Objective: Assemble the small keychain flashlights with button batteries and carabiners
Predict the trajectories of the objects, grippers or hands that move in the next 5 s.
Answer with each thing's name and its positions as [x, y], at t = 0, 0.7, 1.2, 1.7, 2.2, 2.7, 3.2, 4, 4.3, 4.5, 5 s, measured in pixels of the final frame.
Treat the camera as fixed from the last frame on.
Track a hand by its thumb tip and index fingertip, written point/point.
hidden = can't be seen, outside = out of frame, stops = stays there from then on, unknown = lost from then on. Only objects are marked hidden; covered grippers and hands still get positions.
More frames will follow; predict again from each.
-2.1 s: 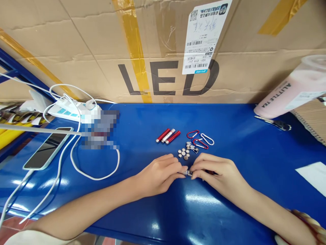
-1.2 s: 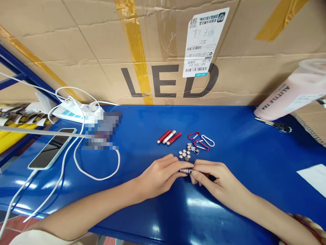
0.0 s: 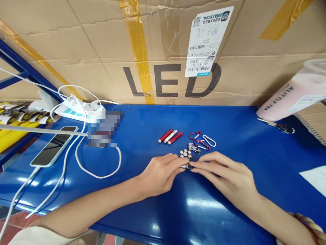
blue mini flashlight body: [184, 166] [184, 170] [184, 175] [185, 174] [184, 167] [182, 168] [181, 174] stops
small metal flashlight end cap: [190, 167] [190, 172] [190, 175] [192, 175] [191, 168] [199, 150] hidden hidden hidden hidden hidden
left hand: [184, 167]/[189, 163] [185, 171]/[187, 174] [189, 176]/[182, 179] [191, 177]/[192, 174] [188, 170]/[190, 168] [187, 170]/[189, 167] [187, 175]/[189, 170] [188, 179]/[189, 173] [185, 178]/[189, 173] [186, 179]/[190, 174] [187, 176]/[190, 173]
right hand: [199, 168]/[192, 167] [197, 169]/[192, 174] [190, 172]/[194, 181] [189, 176]/[198, 184] [191, 170]/[192, 169] [209, 149]/[202, 149] [201, 149]/[195, 142] [196, 155]/[184, 148] [196, 154]/[185, 147] [197, 155]/[186, 148] [198, 151]/[191, 152]

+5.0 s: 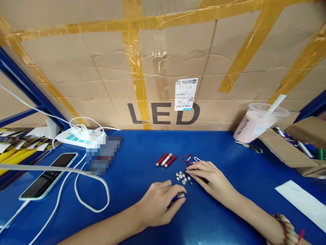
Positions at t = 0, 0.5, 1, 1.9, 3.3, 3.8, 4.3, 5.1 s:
blue mini flashlight body: [179, 196] [180, 195] [180, 195] [181, 196] [180, 189] [181, 189] [183, 195] [181, 192]
small metal flashlight end cap: hidden [191, 168] [195, 172] [193, 174] [190, 175] [188, 188] [189, 196] [185, 192]
left hand: [183, 196]/[186, 194] [185, 197]/[186, 194] [185, 197]/[186, 194] [186, 198]/[187, 194] [183, 191]/[186, 185] [184, 192]/[185, 189] [185, 198]/[188, 195] [180, 192]/[189, 184]
right hand: [191, 173]/[186, 173] [193, 172]/[188, 168] [193, 175]/[188, 166] [190, 179]/[186, 172] [191, 175]/[191, 176] [187, 187]/[189, 191] [184, 194]/[189, 200] [183, 191]/[186, 206]

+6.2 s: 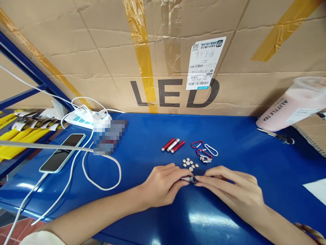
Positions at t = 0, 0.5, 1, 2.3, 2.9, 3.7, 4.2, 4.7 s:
blue mini flashlight body: [187, 178] [187, 178] [187, 178] [191, 183] [192, 188] [192, 184] [190, 183] [192, 188]
small metal flashlight end cap: [194, 180] [194, 180] [195, 179] [197, 183] [196, 187] [196, 185] [196, 184] [196, 189]
left hand: [189, 180]/[193, 176] [189, 179]/[192, 176] [189, 180]/[193, 177] [191, 185]/[192, 182] [193, 188]/[189, 194] [193, 188]/[195, 185] [194, 187]/[193, 186] [188, 183]/[195, 190]
right hand: [204, 182]/[198, 181] [204, 181]/[196, 180] [203, 179]/[196, 179] [198, 182]/[198, 184] [201, 184]/[198, 195] [196, 182]/[202, 199] [198, 183]/[199, 196] [191, 186]/[199, 209]

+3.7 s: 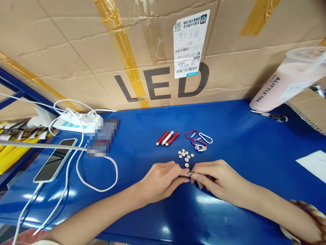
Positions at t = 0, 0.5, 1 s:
left hand: [188, 179]/[190, 176] [188, 178]/[188, 177] [182, 175]/[190, 180]
right hand: [191, 173]/[198, 188] [192, 173]/[195, 185] [186, 177]/[195, 199]

